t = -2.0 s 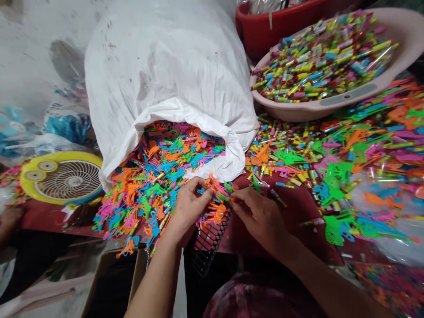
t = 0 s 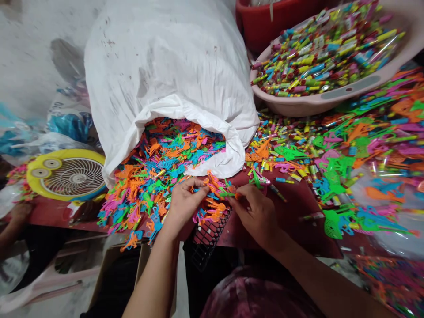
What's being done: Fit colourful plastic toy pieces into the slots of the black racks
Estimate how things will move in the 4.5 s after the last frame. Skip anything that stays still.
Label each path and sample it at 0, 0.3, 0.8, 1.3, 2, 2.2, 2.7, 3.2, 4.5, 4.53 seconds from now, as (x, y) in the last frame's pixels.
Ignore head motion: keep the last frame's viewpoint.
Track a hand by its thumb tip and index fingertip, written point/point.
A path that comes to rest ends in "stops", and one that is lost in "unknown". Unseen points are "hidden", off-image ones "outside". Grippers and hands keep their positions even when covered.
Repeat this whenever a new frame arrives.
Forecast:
black slotted rack with colourful toy pieces: (209, 228) (209, 228) (208, 230) (212, 218) (212, 207) (212, 205) (215, 205) (221, 208) (226, 218) (223, 221)
left hand: (209, 188)/(207, 189) (209, 188)/(207, 188) (191, 188)/(191, 179) (220, 231)/(203, 206) (213, 218)/(206, 198) (212, 214)/(205, 198) (199, 204)/(207, 192) (213, 213)/(212, 194) (213, 207)/(209, 192) (211, 207)/(210, 193)
right hand: (233, 196)/(235, 200) (234, 196)/(236, 199) (237, 204)/(235, 196) (227, 203)/(228, 205) (228, 208)/(231, 210) (229, 207)/(230, 206) (237, 195)/(226, 180) (241, 210)/(239, 196) (233, 211)/(230, 206) (233, 214)/(229, 207)

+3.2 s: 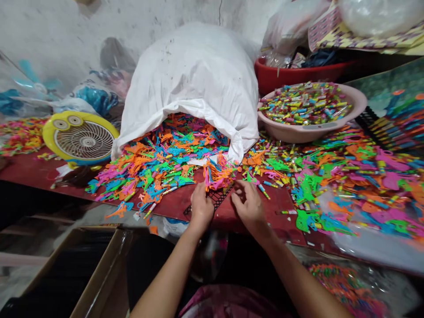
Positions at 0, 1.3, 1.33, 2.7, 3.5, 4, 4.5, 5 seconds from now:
black slotted rack with colourful toy pieces: (216, 193) (219, 203) (215, 205) (198, 196) (200, 196) (204, 194) (205, 192) (204, 191)
left hand: (207, 198)/(210, 183) (209, 193)/(209, 180) (207, 193)/(208, 181) (203, 201)/(191, 187) (216, 200)/(201, 194) (221, 198)/(202, 196) (222, 198)/(205, 193) (223, 195)/(204, 192)
right hand: (234, 194)/(235, 183) (227, 196)/(225, 193) (226, 198)/(224, 193) (221, 196)/(218, 195) (224, 193)/(226, 195) (225, 194)/(225, 197) (227, 195)/(228, 197) (227, 190)/(226, 192)

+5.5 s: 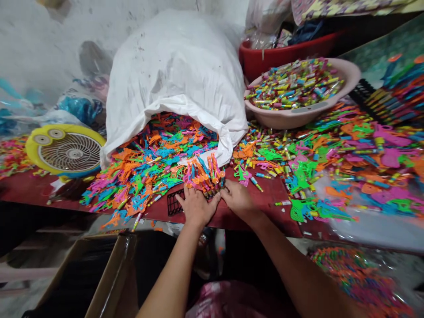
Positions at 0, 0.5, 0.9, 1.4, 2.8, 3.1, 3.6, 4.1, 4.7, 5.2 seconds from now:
black slotted rack with colourful toy pieces: (199, 190) (199, 190) (200, 188) (200, 195) (198, 191) (196, 195) (201, 193) (208, 196) (215, 200) (214, 200)
left hand: (219, 193)/(200, 191) (219, 190)/(202, 191) (220, 191)/(201, 188) (216, 199)/(198, 193) (211, 197)/(199, 190) (212, 197)/(200, 191) (211, 197)/(200, 190) (213, 204)/(200, 193) (206, 192)/(195, 180) (200, 193)/(196, 181)
right hand: (224, 190)/(223, 193) (222, 184)/(222, 187) (226, 190)/(222, 184) (218, 197)/(218, 191) (219, 187)/(219, 189) (218, 186)/(217, 184) (221, 185)/(222, 184) (212, 190)/(216, 181) (216, 184)/(218, 187) (216, 184)/(216, 188)

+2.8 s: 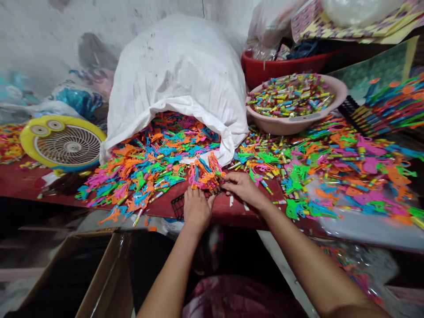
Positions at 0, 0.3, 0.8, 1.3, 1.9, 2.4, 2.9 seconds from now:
black slotted rack with colourful toy pieces: (201, 189) (199, 193) (203, 191) (210, 194) (216, 198) stops
left hand: (212, 195)/(200, 189) (213, 196)/(201, 190) (213, 196)/(201, 189) (215, 202)/(201, 192) (207, 191)/(196, 179) (201, 191)/(197, 180) (203, 188)/(199, 178)
right hand: (222, 186)/(222, 187) (221, 185)/(219, 183) (223, 184)/(224, 183) (214, 188)/(218, 181) (218, 183)/(219, 186) stops

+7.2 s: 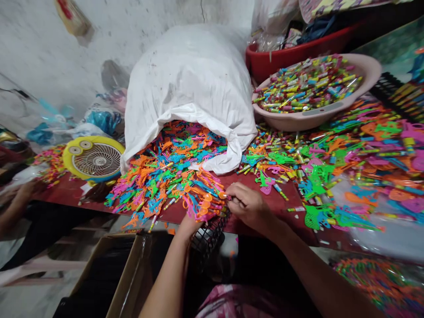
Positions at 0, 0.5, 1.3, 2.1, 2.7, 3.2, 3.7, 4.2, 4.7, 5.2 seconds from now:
black slotted rack with colourful toy pieces: (209, 226) (212, 199) (215, 192) (216, 192) (217, 192) (214, 193) (211, 193) (213, 193) (214, 196) (214, 197)
left hand: (214, 209)/(211, 203) (214, 188)/(211, 182) (228, 201)/(223, 197) (228, 201)/(223, 195) (226, 201)/(224, 195) (226, 203)/(221, 198) stops
right hand: (230, 200)/(227, 203) (233, 192)/(235, 196) (232, 196)/(235, 203) (233, 197)/(236, 201) (236, 190)/(241, 187) (230, 201)/(234, 204) (228, 203)/(228, 212) (265, 182)/(272, 189) (228, 201)/(225, 200) (228, 196)/(228, 196)

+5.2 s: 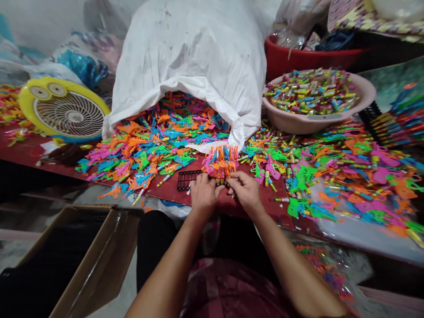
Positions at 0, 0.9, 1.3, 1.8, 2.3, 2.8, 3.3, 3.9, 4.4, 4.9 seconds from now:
black slotted rack with colourful toy pieces: (211, 178) (211, 178) (211, 177) (210, 178) (211, 178) (211, 177) (213, 181) (214, 189) (225, 184) (225, 182)
left hand: (223, 186)/(216, 182) (222, 186)/(216, 182) (222, 186)/(216, 183) (223, 184)/(216, 182) (223, 186)/(217, 183) (223, 186)/(216, 181) (220, 191)/(217, 181) (232, 202)/(233, 190) (236, 202)/(235, 189) (242, 207)/(238, 191)
right hand: (228, 179)/(227, 179) (226, 182)/(224, 178) (228, 179)/(229, 185) (229, 177)/(228, 184) (228, 180)/(228, 184) (228, 180)/(225, 181) (230, 179)/(229, 179) (233, 184)/(234, 182) (236, 180)/(238, 187) (236, 177)/(237, 176)

